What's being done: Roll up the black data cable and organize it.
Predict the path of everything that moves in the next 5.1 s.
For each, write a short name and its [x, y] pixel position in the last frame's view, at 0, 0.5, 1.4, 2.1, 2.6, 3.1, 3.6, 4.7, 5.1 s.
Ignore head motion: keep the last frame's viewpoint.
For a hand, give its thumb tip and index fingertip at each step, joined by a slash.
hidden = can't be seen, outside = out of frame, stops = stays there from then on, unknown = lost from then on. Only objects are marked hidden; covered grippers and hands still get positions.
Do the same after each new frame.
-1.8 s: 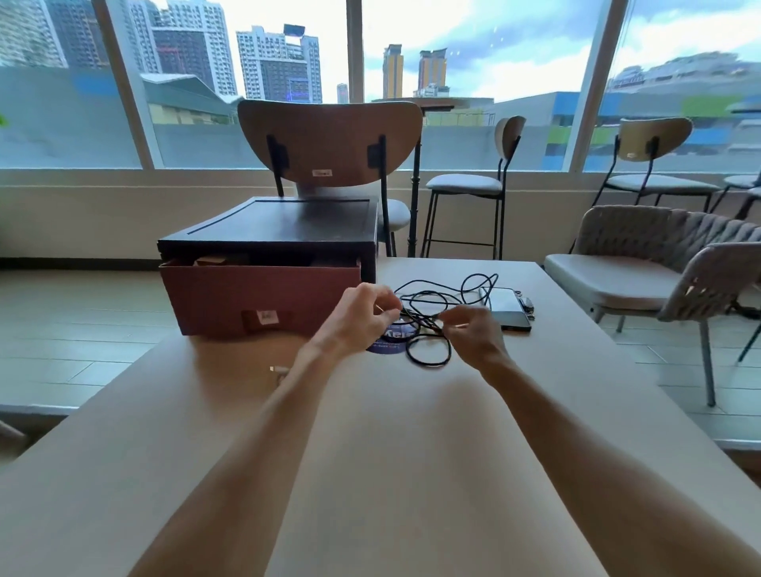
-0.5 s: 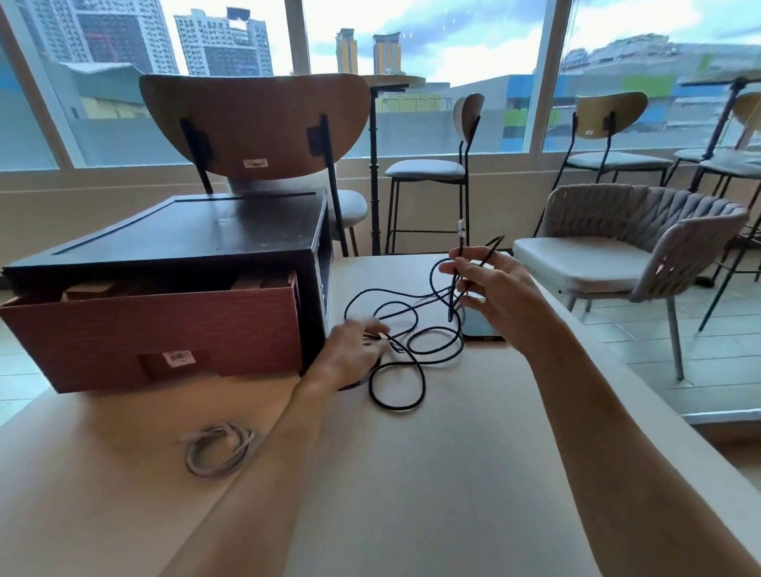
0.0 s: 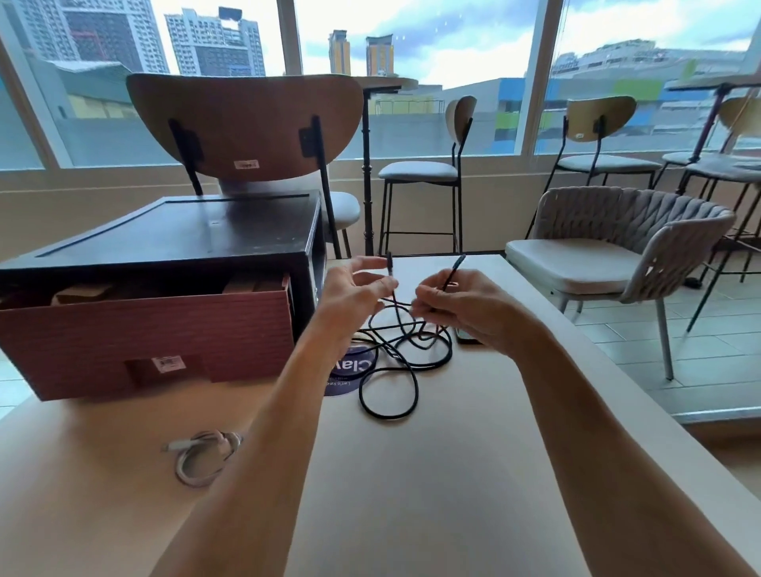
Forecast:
black data cable: [402, 341] [387, 337] [385, 344] [386, 337] [396, 345] [383, 343] [384, 337] [394, 345] [379, 339]
left hand: [396, 281]/[388, 263] [352, 227]/[369, 211] [361, 237]/[385, 246] [360, 251]/[363, 239] [395, 305]/[397, 298] [375, 270]/[380, 269] [359, 263]/[363, 261] [388, 304]/[394, 321] [337, 200]/[331, 234]
right hand: [419, 290]/[418, 292] [480, 257]/[481, 249] [405, 282]/[394, 296] [426, 234]/[384, 241] [473, 202]/[474, 191] [408, 277]/[399, 290] [418, 241]/[408, 256] [432, 239]/[425, 244] [408, 262]/[394, 280]

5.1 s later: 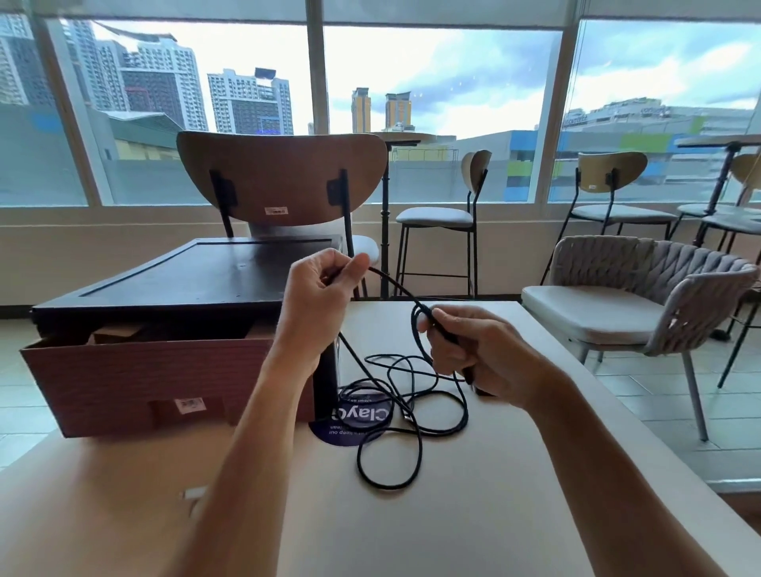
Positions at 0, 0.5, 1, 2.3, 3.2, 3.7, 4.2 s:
black data cable: [402, 390] [410, 386] [420, 434] [413, 413] [380, 415] [390, 401] [438, 386]
left hand: [366, 253]/[358, 285] [391, 321]/[409, 317] [410, 354]/[423, 366] [387, 340]/[408, 315] [415, 317]/[416, 320] [387, 323]/[392, 324] [434, 340]/[438, 352]
right hand: [431, 314]/[418, 332] [455, 272]/[449, 273] [490, 275]/[478, 268] [479, 259]/[434, 251] [447, 308]/[436, 322] [458, 317]/[456, 344] [502, 250]/[491, 265]

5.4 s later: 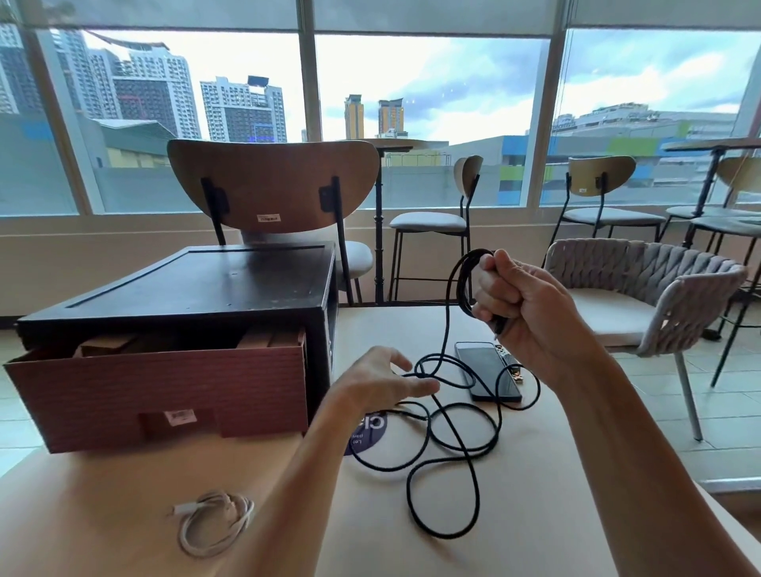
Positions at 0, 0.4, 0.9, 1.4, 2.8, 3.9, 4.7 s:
black data cable: [448, 381] [442, 402] [446, 373] [441, 363] [483, 303] [430, 323] [422, 331]
left hand: [443, 384]/[413, 366] [399, 353]/[404, 360] [358, 324]/[376, 320] [394, 313]/[398, 300] [439, 365]/[451, 379] [404, 287]/[422, 295] [410, 284]/[422, 295]
right hand: [495, 250]/[482, 265] [515, 266]/[501, 279] [539, 261]/[525, 268] [485, 258]/[467, 273] [486, 253]/[469, 237] [454, 286]/[441, 301] [438, 281]/[427, 306]

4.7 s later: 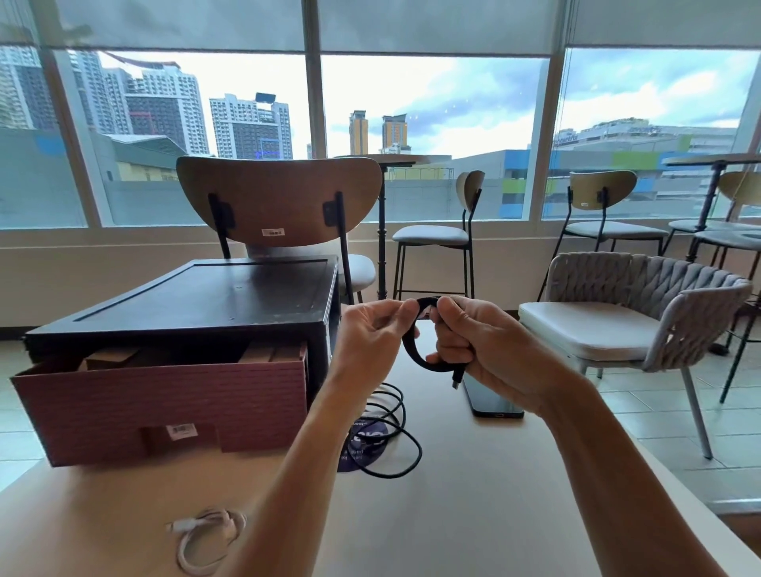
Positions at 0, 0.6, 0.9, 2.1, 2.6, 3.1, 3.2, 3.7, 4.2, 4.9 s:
black data cable: [422, 346] [457, 311] [481, 302] [491, 324] [427, 342] [443, 318] [458, 307] [484, 301] [513, 306] [473, 311]
left hand: [411, 300]/[423, 310] [401, 358]/[424, 335] [411, 353]/[418, 346] [448, 356]/[451, 386] [374, 266]/[370, 305] [384, 316]/[389, 332] [378, 318]/[385, 336] [380, 333]/[391, 343] [393, 369]/[404, 379] [410, 381]/[421, 388]
right hand: [437, 297]/[427, 321] [493, 274]/[465, 268] [515, 270]/[492, 257] [502, 286]/[478, 282] [439, 317]/[401, 327] [480, 280]/[462, 290] [494, 271]/[486, 276] [516, 268]/[510, 262] [524, 278]/[514, 265] [465, 303]/[453, 304]

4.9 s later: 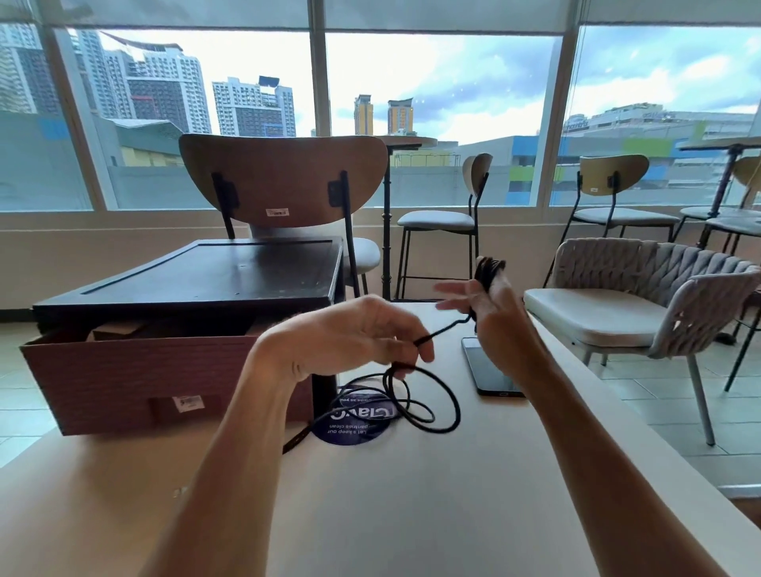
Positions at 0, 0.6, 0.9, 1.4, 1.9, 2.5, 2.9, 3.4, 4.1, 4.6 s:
black data cable: [480, 285] [439, 319] [482, 296] [487, 293] [488, 287] [452, 298] [484, 288] [448, 319] [466, 277] [521, 276]
left hand: [415, 353]/[426, 361] [340, 269]/[353, 268] [359, 278]/[366, 293] [444, 416]/[446, 412] [417, 336]/[408, 316] [410, 279]/[427, 290] [448, 346]/[451, 357] [423, 273]/[416, 295] [414, 304]/[432, 311] [438, 339]/[438, 348]
right hand: [471, 278]/[459, 280] [441, 300]/[418, 319] [504, 257]/[494, 267] [505, 258]/[501, 258] [508, 249]/[504, 253] [477, 249]/[451, 267] [492, 256]/[469, 255] [441, 292]/[416, 313] [496, 242]/[486, 243] [526, 254]/[512, 244]

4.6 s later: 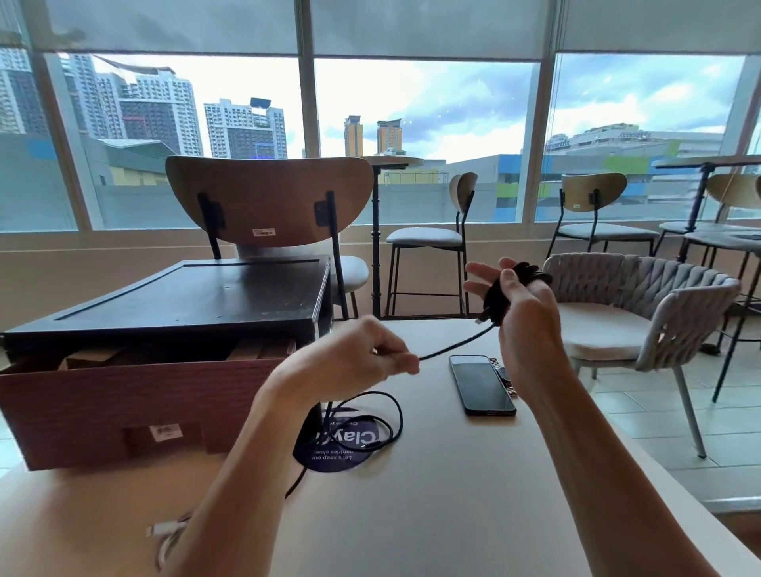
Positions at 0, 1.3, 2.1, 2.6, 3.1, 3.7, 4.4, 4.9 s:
black data cable: [502, 295] [418, 331] [407, 332] [413, 338] [465, 294] [520, 287] [454, 310] [416, 336]
left hand: [421, 360]/[422, 368] [401, 289]/[419, 289] [386, 281]/[405, 314] [400, 289]/[395, 331] [401, 336]/[410, 317] [415, 364]/[432, 348] [388, 294]/[387, 311] [344, 278]/[330, 296]
right hand: [506, 273]/[493, 263] [439, 287]/[424, 306] [433, 274]/[407, 310] [421, 286]/[418, 318] [488, 265]/[478, 263] [540, 261]/[532, 248] [436, 318]/[437, 336] [430, 314]/[405, 334]

